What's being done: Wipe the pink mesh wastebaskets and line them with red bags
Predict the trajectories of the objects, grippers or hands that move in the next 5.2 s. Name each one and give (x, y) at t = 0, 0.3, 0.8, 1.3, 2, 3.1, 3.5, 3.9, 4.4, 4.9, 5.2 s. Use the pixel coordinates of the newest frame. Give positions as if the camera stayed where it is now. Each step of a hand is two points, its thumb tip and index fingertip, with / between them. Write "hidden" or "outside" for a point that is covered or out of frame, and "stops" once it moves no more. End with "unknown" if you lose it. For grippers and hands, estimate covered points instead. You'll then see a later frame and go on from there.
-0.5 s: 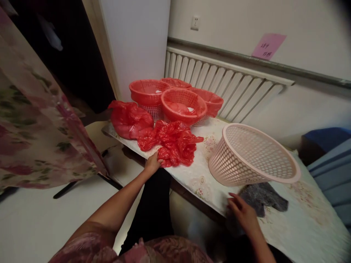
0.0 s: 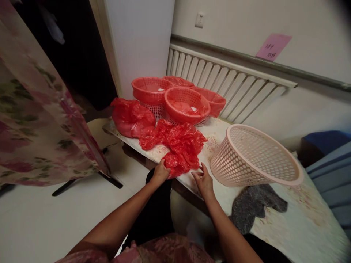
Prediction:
red plastic bag: (186, 143) (186, 143) (186, 138) (223, 111) (207, 132) (205, 148) (214, 156) (237, 173) (264, 171) (245, 156) (238, 153)
left hand: (169, 169)/(166, 159) (169, 168)/(165, 153) (176, 165)/(182, 160) (176, 154)/(181, 153) (171, 149)/(178, 145) (190, 142)/(189, 134) (197, 139)/(192, 127) (226, 146)/(222, 131) (214, 153)/(210, 135) (198, 134)/(197, 131) (205, 132)/(202, 133)
right hand: (194, 172)/(200, 163) (198, 146)/(212, 135) (202, 141)/(198, 138) (239, 130)/(242, 126) (225, 144)/(227, 140) (227, 171)/(225, 161) (235, 184)/(244, 163) (249, 151)/(247, 137) unknown

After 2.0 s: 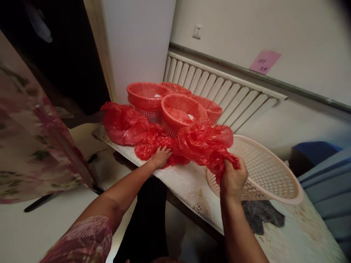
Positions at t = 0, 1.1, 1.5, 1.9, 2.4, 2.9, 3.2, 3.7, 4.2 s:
red plastic bag: (206, 145) (204, 163) (212, 173) (241, 198) (265, 191) (248, 173) (240, 171) (243, 170) (266, 163)
left hand: (166, 158)/(174, 154) (188, 156)/(187, 146) (196, 155)/(191, 140) (230, 166)/(225, 147) (215, 170)/(209, 148) (197, 147)/(196, 143) (205, 145)/(202, 146) (217, 143)/(214, 141) (206, 128)/(202, 126)
right hand: (225, 158)/(227, 154) (227, 188)/(224, 176) (237, 205)/(245, 179) (254, 170)/(250, 154) unknown

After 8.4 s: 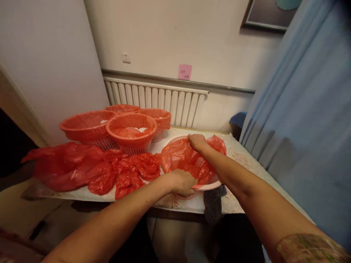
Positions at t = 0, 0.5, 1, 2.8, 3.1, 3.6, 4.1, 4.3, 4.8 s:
right hand: (191, 142)/(190, 141) (195, 137)/(192, 132) (199, 134)/(196, 133) (211, 142)/(210, 142) (216, 152)/(215, 150) (223, 144)/(218, 137) (207, 159)/(207, 163) (214, 170)/(216, 171) (219, 182)/(217, 185)

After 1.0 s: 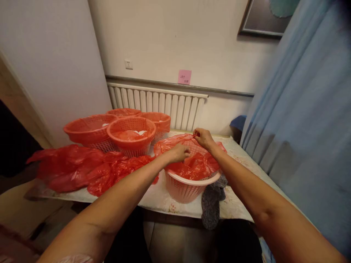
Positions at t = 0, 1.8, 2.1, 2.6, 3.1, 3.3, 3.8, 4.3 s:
right hand: (196, 137)/(194, 136) (208, 145)/(208, 145) (214, 154)/(213, 152) (220, 147)/(214, 140) (202, 162)/(203, 165) (209, 172)/(211, 173) (214, 185)/(213, 187) (213, 184)/(210, 185)

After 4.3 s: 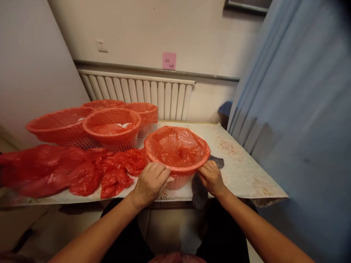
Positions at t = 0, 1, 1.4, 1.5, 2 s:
pink mesh wastebasket: (177, 159) (168, 154) stops
red plastic bag: (177, 148) (169, 145) stops
left hand: (173, 177)/(170, 172) (175, 170)/(179, 166) (174, 170)/(175, 169) (174, 170)/(176, 168) (170, 169)/(170, 172)
right hand: (199, 170)/(196, 171) (193, 149)/(183, 150) (196, 154)/(194, 158) (199, 158)/(198, 161) (201, 151)/(200, 152)

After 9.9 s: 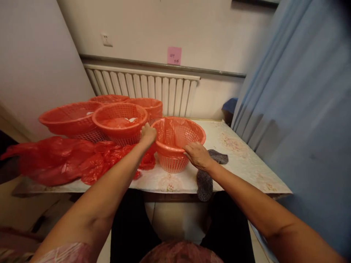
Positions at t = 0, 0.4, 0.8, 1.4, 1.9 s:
left hand: (159, 126)/(157, 119) (183, 152)/(178, 153) (179, 151)/(175, 152) (177, 154)/(176, 154) (176, 152)/(177, 149)
right hand: (183, 154)/(184, 152) (181, 154)/(182, 152) (194, 144)/(191, 147) (178, 154)/(181, 154) (190, 153)/(195, 153)

